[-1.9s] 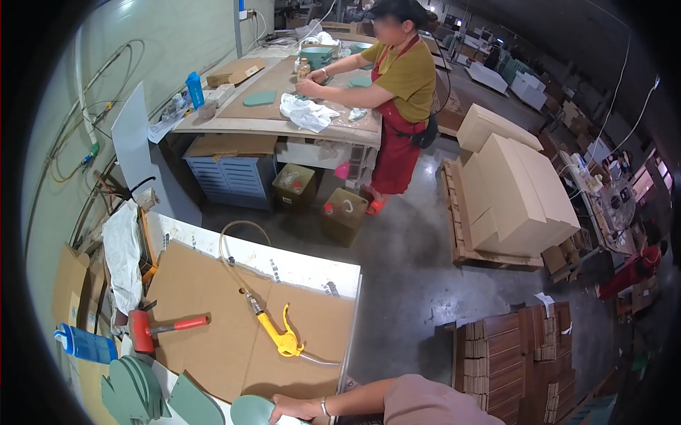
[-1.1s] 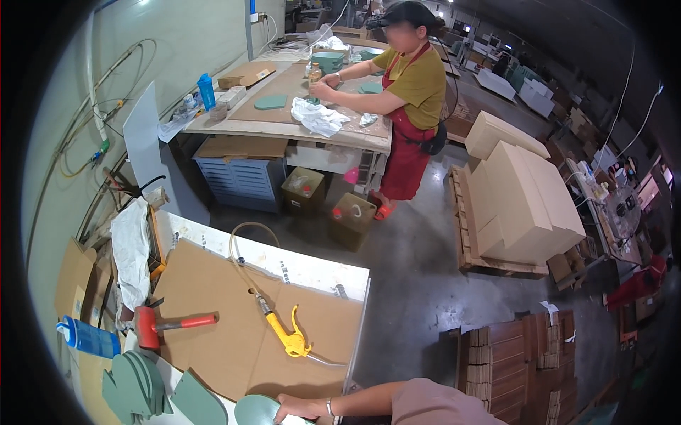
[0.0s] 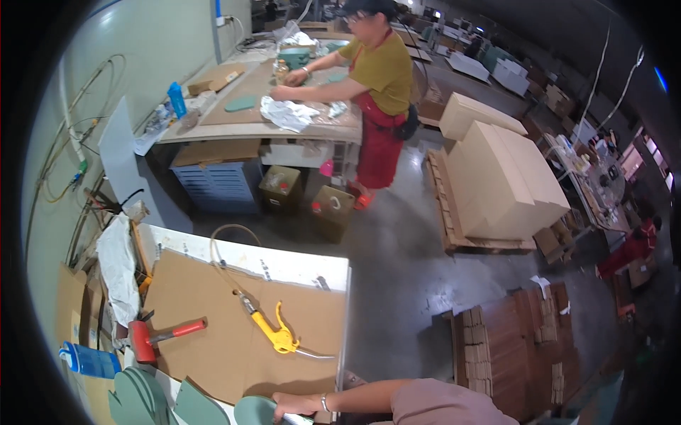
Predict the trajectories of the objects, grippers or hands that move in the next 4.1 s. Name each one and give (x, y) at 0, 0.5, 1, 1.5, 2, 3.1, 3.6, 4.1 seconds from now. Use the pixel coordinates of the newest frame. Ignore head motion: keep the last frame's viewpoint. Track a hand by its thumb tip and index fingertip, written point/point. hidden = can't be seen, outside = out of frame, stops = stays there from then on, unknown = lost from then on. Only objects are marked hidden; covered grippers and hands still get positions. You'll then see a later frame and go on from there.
green arch-shaped board: (259, 414) (256, 415) (259, 409) (266, 420) (280, 418) (276, 422) (275, 423) (270, 419)
small green-stained scraper blade: hidden (324, 397) (291, 417) outside outside hidden hidden hidden
left hand: outside (320, 407)/(328, 405) outside outside outside outside outside outside
right hand: (277, 419)/(272, 410) (280, 419)/(276, 411) (277, 419)/(272, 410) (280, 419)/(278, 410) (287, 406)/(281, 401) (281, 415)/(279, 403) stops

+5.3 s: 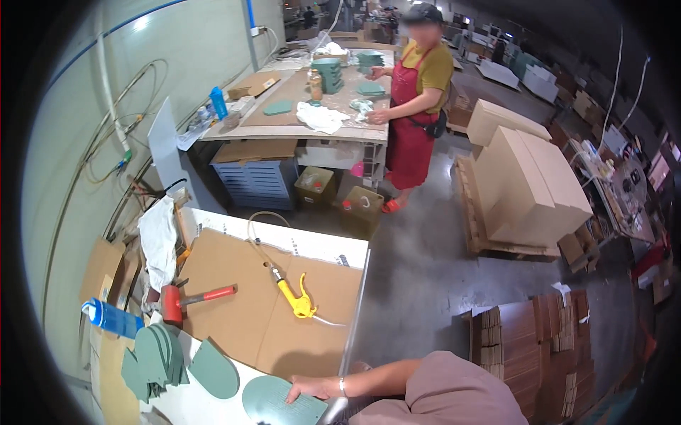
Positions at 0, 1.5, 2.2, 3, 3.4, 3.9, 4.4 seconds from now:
green arch-shaped board: (279, 405) outside outside outside outside outside outside
right hand: (288, 401)/(284, 398) outside outside outside outside outside outside

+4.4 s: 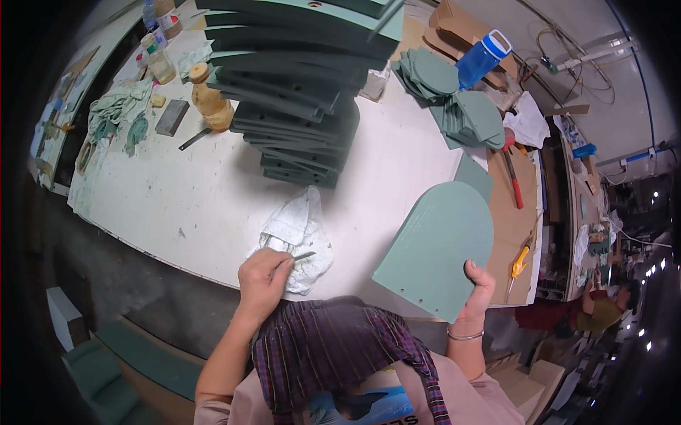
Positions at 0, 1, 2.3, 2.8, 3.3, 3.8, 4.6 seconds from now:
green arch-shaped board: (437, 252) (434, 283) (436, 275) (433, 277) (435, 278) (431, 282) (469, 276)
small green-stained scraper blade: (301, 257) (304, 243) (355, 306) (358, 304) (363, 312) (360, 313) hidden
left hand: (290, 261)/(290, 259) (297, 248)/(297, 244) (336, 308)/(338, 305) (341, 306)/(340, 301) (343, 314)/(345, 310) (336, 315)/(346, 308) (404, 250)/(404, 241)
right hand: (471, 261)/(457, 238) (464, 294)/(457, 268) (468, 290)/(461, 254) (465, 289)/(451, 256) (465, 290)/(453, 258) (462, 295)/(450, 264) (485, 289)/(470, 277)

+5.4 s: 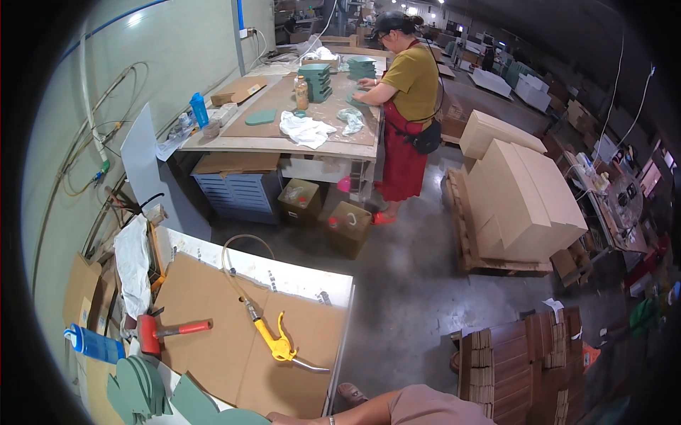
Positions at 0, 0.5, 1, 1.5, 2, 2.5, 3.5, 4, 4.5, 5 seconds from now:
green arch-shaped board: (240, 419) (234, 413) (235, 418) (238, 424) outside (257, 422) outside outside outside outside

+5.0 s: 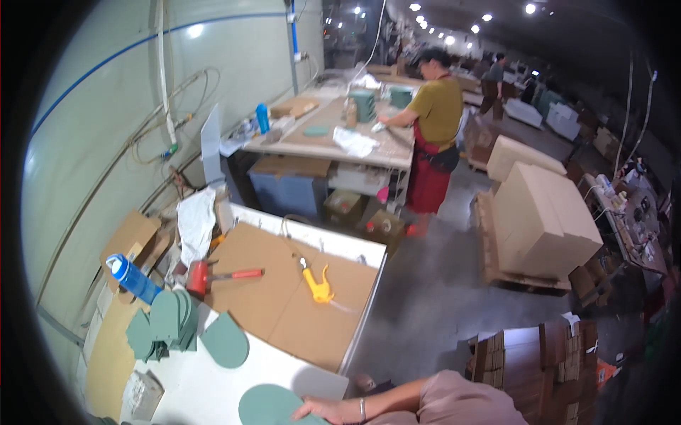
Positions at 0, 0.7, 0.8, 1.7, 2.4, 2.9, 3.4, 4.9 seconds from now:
green arch-shaped board: (275, 411) (270, 424) outside outside outside hidden outside outside
right hand: (292, 415)/(284, 418) outside outside outside outside unknown

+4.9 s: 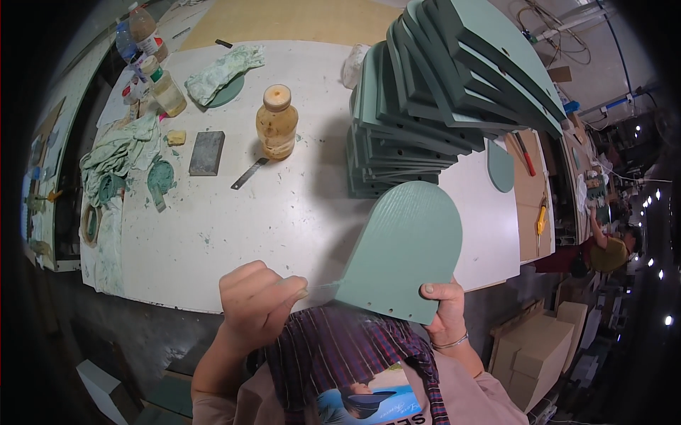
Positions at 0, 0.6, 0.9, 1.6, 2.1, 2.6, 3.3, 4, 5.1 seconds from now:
green arch-shaped board: (402, 253) (402, 254) (404, 254) (406, 254) (411, 254) (410, 254) (408, 254) (426, 252) (417, 258)
small green-stained scraper blade: (321, 287) (318, 293) (320, 300) (317, 288) (322, 296) (322, 290) (322, 288) (293, 282) (325, 298)
left hand: (299, 290)/(300, 286) (296, 296)/(300, 289) (297, 299)/(301, 291) (289, 293)/(291, 285) (301, 297)/(303, 292) (301, 293)/(300, 290) (295, 298)/(297, 291) (281, 282)/(283, 280) (303, 300)/(307, 296)

